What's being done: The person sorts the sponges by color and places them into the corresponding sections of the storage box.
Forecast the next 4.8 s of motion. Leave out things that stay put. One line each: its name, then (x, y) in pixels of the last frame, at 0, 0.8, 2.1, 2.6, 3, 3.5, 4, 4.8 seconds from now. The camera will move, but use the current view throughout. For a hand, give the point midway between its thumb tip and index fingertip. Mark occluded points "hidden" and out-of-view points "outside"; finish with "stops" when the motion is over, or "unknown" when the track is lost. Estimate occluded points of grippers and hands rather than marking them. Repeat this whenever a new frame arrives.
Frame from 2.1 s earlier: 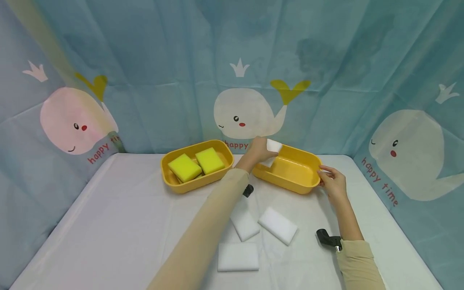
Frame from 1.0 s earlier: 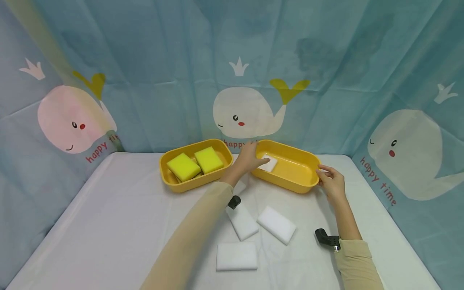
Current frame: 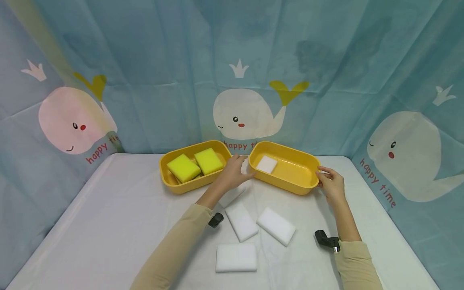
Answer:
white rectangular sponge: (235, 193) (235, 193) (233, 189) (234, 187) (237, 185) (242, 180) (249, 174) (265, 166)
left hand: (247, 166) (237, 176) (228, 189) (229, 186) (232, 184) (237, 181) (246, 174) (261, 166)

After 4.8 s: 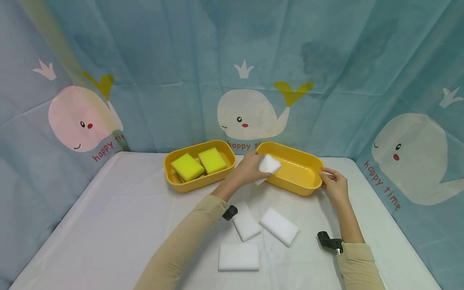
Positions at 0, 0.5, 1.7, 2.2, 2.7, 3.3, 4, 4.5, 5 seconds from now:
white rectangular sponge: (268, 166) (275, 164) (289, 160) (297, 161) (297, 161) (291, 172) stops
left hand: (264, 166) (272, 165) (285, 164) (293, 164) (293, 165) (292, 166) (287, 161) (282, 168) (272, 177)

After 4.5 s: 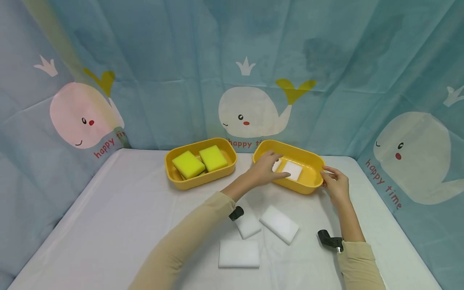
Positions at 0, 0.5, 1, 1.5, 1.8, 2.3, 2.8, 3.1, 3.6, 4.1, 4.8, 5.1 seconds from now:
white rectangular sponge: (247, 222) (247, 222) (247, 222) (247, 222) (247, 222) (247, 222) (242, 220) (241, 220) (239, 220) (238, 217) (240, 209) (242, 206)
left hand: (283, 166) (273, 175) (261, 186) (249, 197) (245, 203) (239, 211) (237, 212) (236, 212) (233, 211) (232, 208) (232, 202) (233, 199)

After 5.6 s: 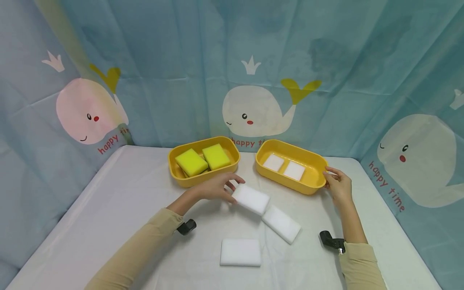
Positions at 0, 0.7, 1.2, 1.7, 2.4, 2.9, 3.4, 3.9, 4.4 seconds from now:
white rectangular sponge: (251, 199) (256, 191) (260, 183) (264, 178) (269, 171) (271, 166) (272, 162) (275, 160) (276, 157)
left hand: (236, 193) (241, 187) (245, 182) (250, 177) (254, 171) (257, 166) (258, 164) (262, 160) (263, 157)

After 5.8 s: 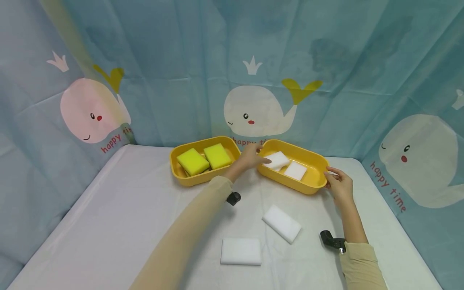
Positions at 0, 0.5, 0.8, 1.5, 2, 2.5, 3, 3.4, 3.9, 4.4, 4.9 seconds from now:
white rectangular sponge: (241, 251) (241, 251) (241, 251) (241, 251) (241, 251) (241, 251) (241, 251) (242, 251) (243, 247) (247, 235) (252, 224)
left hand: (262, 154) (262, 160) (261, 167) (250, 186) (242, 206) (240, 231) (244, 247) (243, 255) (244, 250) (247, 238) (251, 226)

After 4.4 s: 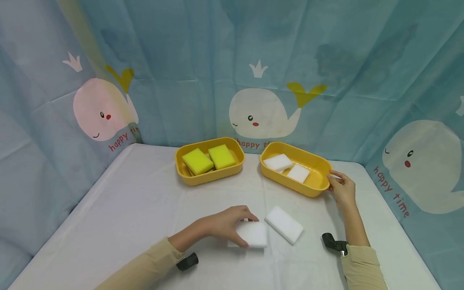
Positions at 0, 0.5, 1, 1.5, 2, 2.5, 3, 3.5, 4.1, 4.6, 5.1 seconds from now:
white rectangular sponge: (249, 234) (255, 224) (264, 213) (271, 203) (277, 194) (282, 185) (287, 178) (291, 171) (297, 165) (302, 161) (305, 161)
left hand: (249, 237) (254, 225) (261, 215) (268, 205) (274, 195) (278, 186) (284, 179) (290, 173) (293, 167) (295, 165) (301, 163)

